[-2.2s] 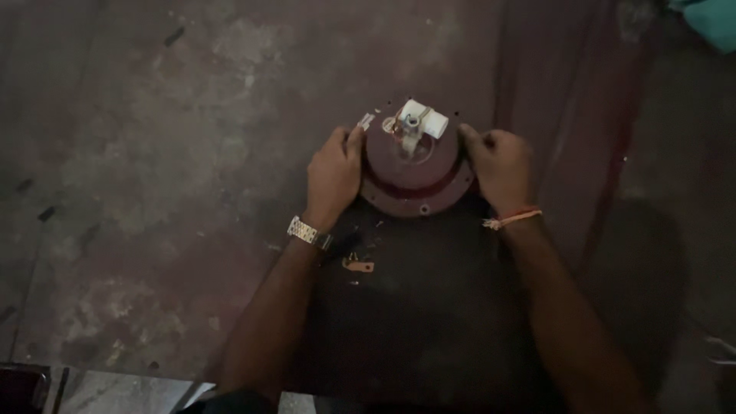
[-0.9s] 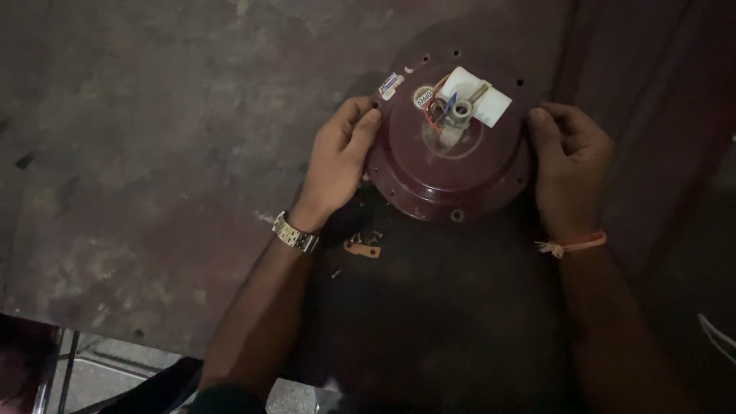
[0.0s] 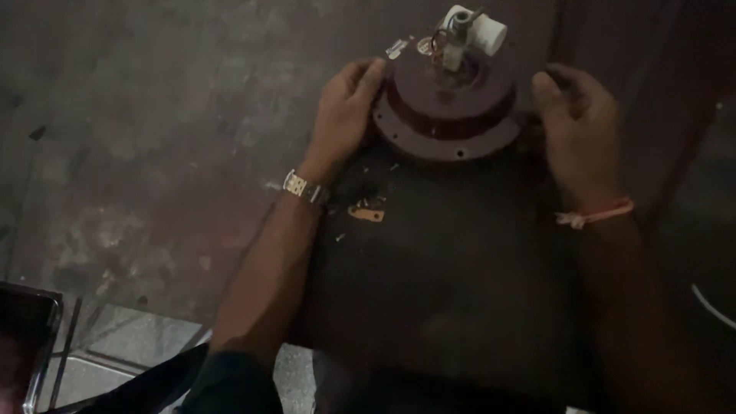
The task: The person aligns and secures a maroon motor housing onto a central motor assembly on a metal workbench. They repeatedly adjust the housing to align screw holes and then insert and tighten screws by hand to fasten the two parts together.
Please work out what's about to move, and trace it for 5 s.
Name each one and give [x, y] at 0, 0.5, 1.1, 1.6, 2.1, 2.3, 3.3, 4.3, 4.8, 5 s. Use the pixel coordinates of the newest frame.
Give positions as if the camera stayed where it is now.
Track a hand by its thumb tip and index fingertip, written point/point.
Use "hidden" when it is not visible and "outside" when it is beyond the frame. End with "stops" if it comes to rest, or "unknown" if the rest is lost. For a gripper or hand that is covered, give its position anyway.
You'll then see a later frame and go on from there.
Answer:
maroon fan motor housing: [449, 92] [459, 85] [451, 94] [453, 98] [450, 91] [452, 91] [446, 75] [437, 91] [342, 198] [321, 223]
left hand: [377, 65]/[381, 69] [440, 171]/[443, 133] [429, 161]/[450, 143] [436, 156]/[451, 145] [441, 157]/[451, 145] [436, 161]/[449, 148] [352, 59]/[343, 49] [379, 40]/[362, 72] [253, 185]/[261, 206] [241, 219]/[251, 234]
right hand: [535, 77]/[540, 63] [491, 145]/[491, 131] [486, 142]/[484, 140] [490, 144]/[481, 141] [481, 152]/[477, 139] [486, 149]/[479, 139] [518, 80]/[515, 81] [498, 26]/[505, 63] [391, 127]/[408, 156] [355, 152]/[373, 182]

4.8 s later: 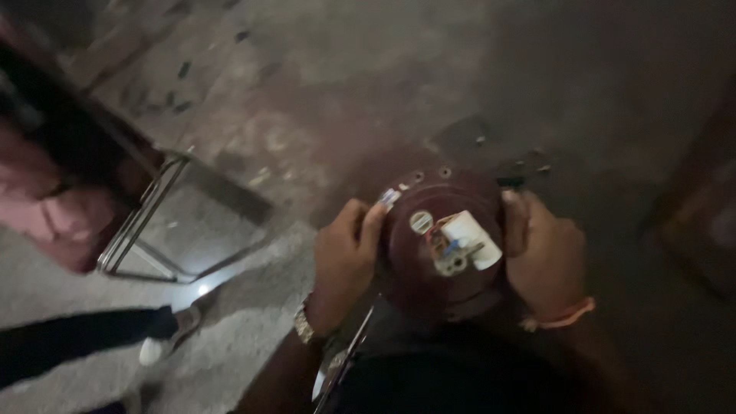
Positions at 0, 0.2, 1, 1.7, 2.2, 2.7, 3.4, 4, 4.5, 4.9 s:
maroon fan motor housing: [443, 241] [415, 253] [390, 229] [579, 165] [576, 170] [588, 174] [590, 152] [590, 159] [596, 159] [589, 158]
left hand: [378, 207]/[375, 222] [356, 227]/[356, 238] [330, 204]/[325, 230] [545, 105]/[512, 123] [539, 105]/[515, 124] [547, 102]/[529, 128] [538, 97]/[550, 102] [546, 101]/[558, 94] [549, 108]/[559, 96] [532, 158]/[536, 138]
right hand: [512, 198]/[516, 223] [469, 206]/[472, 233] [432, 174]/[444, 192] [677, 138]/[665, 163] [671, 173]/[656, 183] [681, 174]/[671, 161] [663, 189]/[676, 148] [652, 199]/[672, 150] [659, 193]/[677, 146] [650, 192]/[669, 152]

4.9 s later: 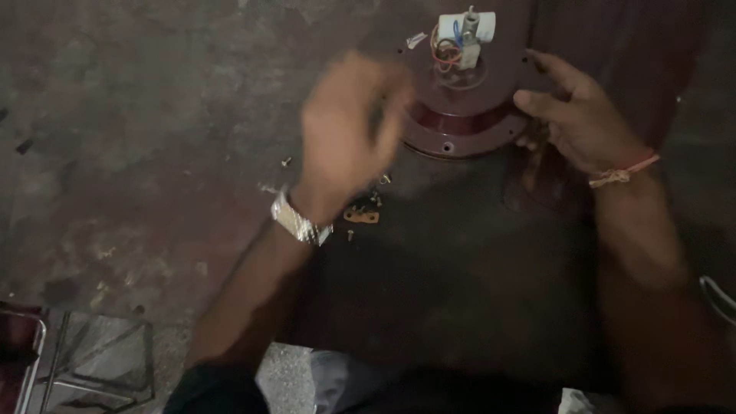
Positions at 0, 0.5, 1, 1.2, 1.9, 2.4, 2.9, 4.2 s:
maroon fan motor housing: [458, 87] [459, 100] [460, 103] [463, 105] [464, 101] [471, 100] [467, 106] [473, 108]
left hand: [406, 99]/[400, 75] [426, 164]/[445, 147] [424, 176]/[444, 153] [432, 172]/[447, 157] [429, 180]/[447, 163] [388, 74]/[395, 90] [399, 89]/[409, 88] [398, 91]/[413, 85]
right hand: [522, 95]/[519, 56] [528, 122]/[590, 63] [492, 163]/[479, 160] [489, 160]/[481, 158] [482, 167]/[476, 163] [479, 171]/[477, 167] [475, 182]/[474, 175] [549, 122]/[551, 97]

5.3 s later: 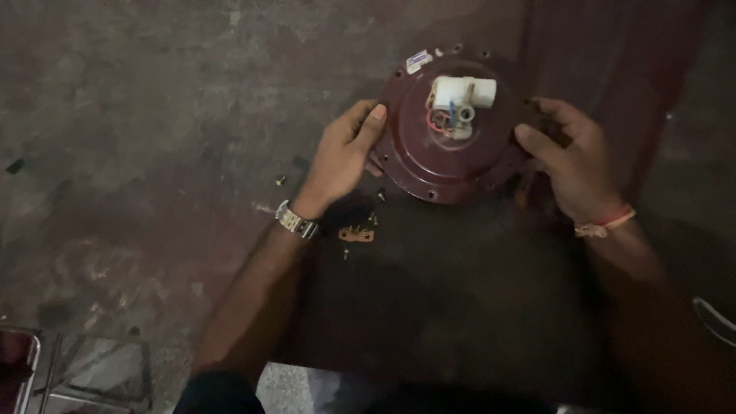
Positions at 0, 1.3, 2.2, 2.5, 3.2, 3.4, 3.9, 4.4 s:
maroon fan motor housing: [451, 124] [438, 112] [445, 110] [441, 115] [439, 114] [437, 115] [427, 112] [425, 108]
left hand: [380, 108]/[392, 112] [369, 129]/[372, 117] [347, 123]/[343, 101] [313, 191]/[302, 158] [313, 241]/[303, 218] [332, 250]/[326, 234] [346, 121]/[338, 111] [352, 117]/[330, 102]
right hand: [524, 127]/[522, 104] [501, 130]/[526, 93] [504, 138]/[521, 108] [497, 140]/[516, 114] [492, 137]/[511, 116] [490, 138]/[509, 112] [484, 131]/[502, 102] [483, 131]/[499, 103]

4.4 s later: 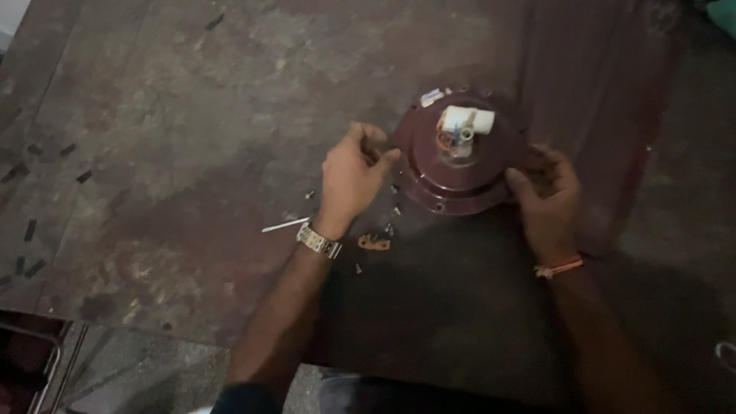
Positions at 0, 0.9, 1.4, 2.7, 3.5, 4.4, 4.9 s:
maroon fan motor housing: [460, 149] [453, 159] [454, 161] [477, 157] [475, 159] [489, 170] [470, 165]
left hand: [396, 153]/[377, 139] [463, 71]/[453, 44] [395, 159]/[389, 138] [395, 195]/[390, 183] [436, 212]/[433, 195] [425, 173]/[409, 162] [401, 160]/[390, 170]
right hand: [512, 173]/[528, 149] [511, 178]/[526, 154] [509, 180]/[527, 157] [531, 183]/[549, 163] [526, 185]/[545, 161] [480, 184]/[502, 160] [517, 192]/[543, 167]

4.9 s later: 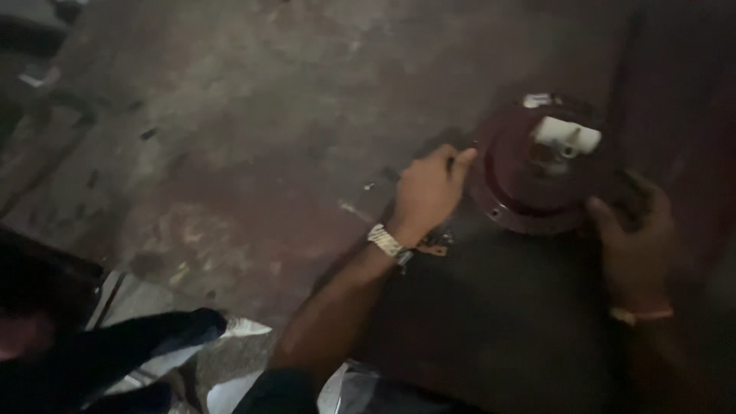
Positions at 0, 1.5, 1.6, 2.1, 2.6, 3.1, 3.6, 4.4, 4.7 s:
left hand: [472, 151]/[455, 161] [476, 153]/[462, 165] [474, 154]/[461, 165] [435, 147]/[423, 141] [435, 169]/[434, 150] [345, 270]/[329, 246] [425, 211]/[414, 185] [479, 145]/[475, 121] [477, 137]/[470, 122]
right hand: [594, 200]/[629, 176] [592, 202]/[632, 166] [589, 201]/[631, 163] [590, 201]/[627, 170] [579, 204]/[615, 180] [579, 206]/[616, 177] [585, 200]/[620, 168] [598, 195]/[629, 164] [582, 201]/[627, 158]

